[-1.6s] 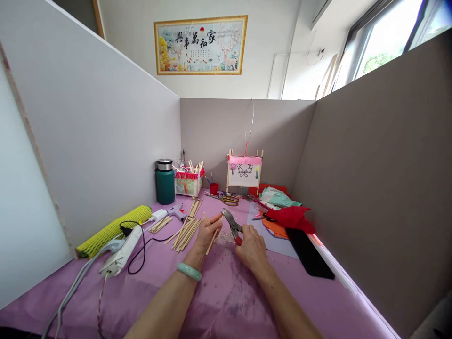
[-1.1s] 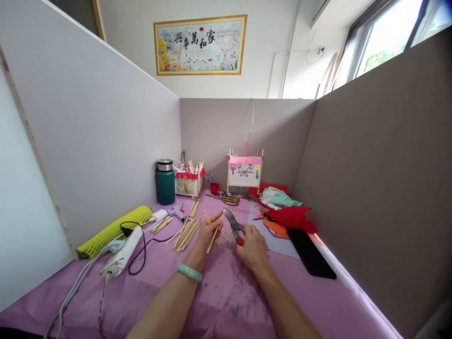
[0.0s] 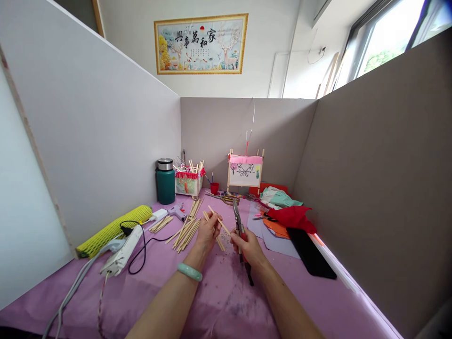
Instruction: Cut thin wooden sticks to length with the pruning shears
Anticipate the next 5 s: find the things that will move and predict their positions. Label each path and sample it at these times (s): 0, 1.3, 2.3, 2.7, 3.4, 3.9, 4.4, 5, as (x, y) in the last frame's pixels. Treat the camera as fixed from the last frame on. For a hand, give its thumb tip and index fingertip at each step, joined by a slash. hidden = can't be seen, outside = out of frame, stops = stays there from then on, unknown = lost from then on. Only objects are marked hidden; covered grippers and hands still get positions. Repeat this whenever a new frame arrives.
thin wooden stick: (221, 222) (225, 231) (228, 234) (228, 235) (228, 233) (220, 230) (217, 234) (216, 233)
left hand: (221, 212)/(219, 218) (231, 221)/(230, 212) (233, 222)/(230, 210) (233, 222)/(230, 210) (232, 222)/(229, 210) (226, 220)/(226, 209) stops

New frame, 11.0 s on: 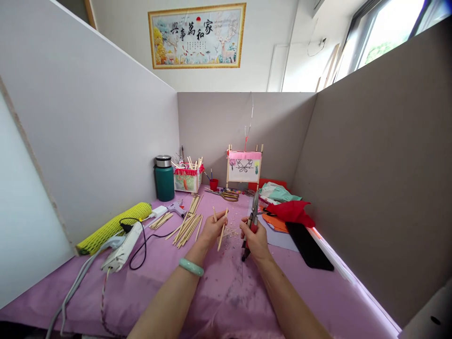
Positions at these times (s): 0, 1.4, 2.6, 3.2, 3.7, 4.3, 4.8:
red-handled pruning shears: (253, 219) (257, 219) (251, 221) (247, 223) (243, 222) (241, 223) (234, 226)
thin wooden stick: (222, 231) (197, 202) hidden hidden hidden hidden hidden
thin wooden stick: (217, 223) (195, 204) (219, 231) (217, 223) (215, 227) stops
left hand: (230, 218)/(231, 212) (204, 207)/(200, 208) (227, 216)/(230, 215) (225, 213)/(227, 208) (225, 214)/(226, 208) (224, 214)/(225, 214) (226, 214)/(224, 214)
right hand: (240, 222)/(243, 221) (246, 219)/(250, 216) (240, 222)/(242, 215) (235, 226)/(237, 217) (232, 228)/(234, 219) (231, 228)/(233, 219) (224, 228)/(225, 230)

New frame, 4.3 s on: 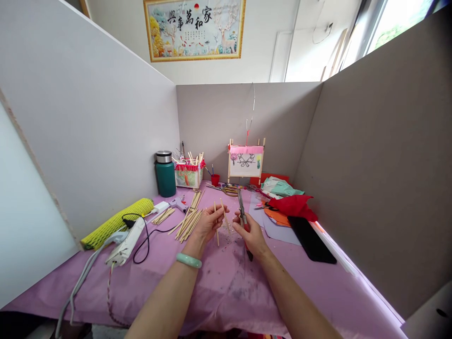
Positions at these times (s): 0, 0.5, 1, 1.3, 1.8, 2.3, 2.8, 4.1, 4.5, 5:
red-handled pruning shears: (243, 218) (236, 221) stops
thin wooden stick: (216, 224) (215, 224) (214, 220) (215, 218) (213, 215) (213, 216) (213, 217) (212, 217) (214, 223) (213, 222)
thin wooden stick: (226, 220) (224, 223) (223, 226) (224, 225) (223, 225) (223, 225) (222, 225) (221, 222) (215, 227) (214, 229)
left hand: (225, 208)/(226, 208) (227, 209)/(226, 209) (226, 207)/(222, 205) (227, 207)/(222, 204) (226, 207)/(223, 201) (227, 207)/(223, 202) (226, 208)/(224, 201) (224, 206)/(222, 199) (224, 207)/(224, 203) (226, 209)/(224, 213)
right hand: (233, 223)/(235, 214) (226, 222)/(227, 225) (224, 220)/(226, 226) (223, 218)/(225, 230) (222, 219)/(225, 230) (221, 220)/(225, 229) (221, 221)/(225, 228) (226, 225)/(226, 227) (237, 229)/(238, 221) (239, 230)/(239, 223)

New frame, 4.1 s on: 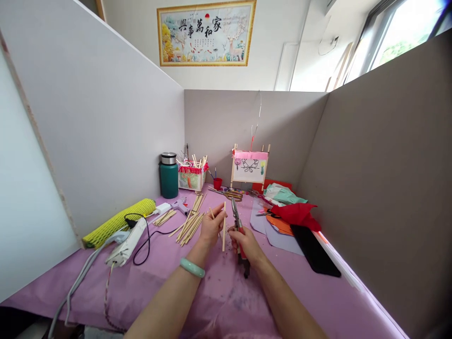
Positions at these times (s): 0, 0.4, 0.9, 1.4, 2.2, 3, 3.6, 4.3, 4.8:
thin wooden stick: (224, 228) (218, 232) stops
left hand: (228, 211)/(225, 203) (228, 212)/(228, 208) (229, 215)/(227, 218) (228, 215)/(229, 210) (229, 217)/(231, 214) (228, 216)/(229, 210) stops
right hand: (229, 231)/(229, 233) (239, 235)/(241, 227) (241, 237)/(241, 229) (243, 238)/(242, 234) (242, 241)/(241, 228) (242, 239)/(240, 235) stops

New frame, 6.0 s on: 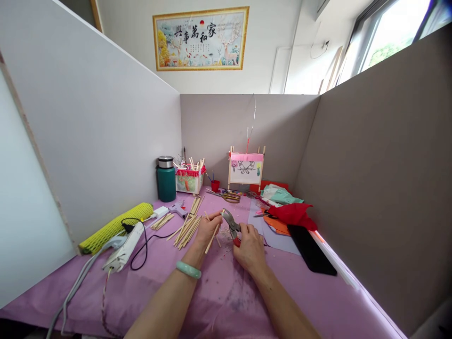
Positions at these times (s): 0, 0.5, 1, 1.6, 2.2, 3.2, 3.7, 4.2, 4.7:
red-handled pruning shears: (234, 229) (234, 229) (235, 229) (233, 229) (234, 229) (258, 229) (254, 224) (245, 225) (237, 229)
thin wooden stick: (213, 234) (214, 234) (214, 234) (212, 235) (213, 235) (232, 216) (225, 239) (219, 233) (221, 230)
right hand: (238, 240)/(238, 227) (241, 244)/(238, 233) (241, 243)/(238, 237) (240, 243)/(238, 234) (240, 241)/(238, 234) (250, 220)/(254, 222) (244, 227)/(248, 227) (235, 227)/(237, 225) (228, 226)/(231, 234)

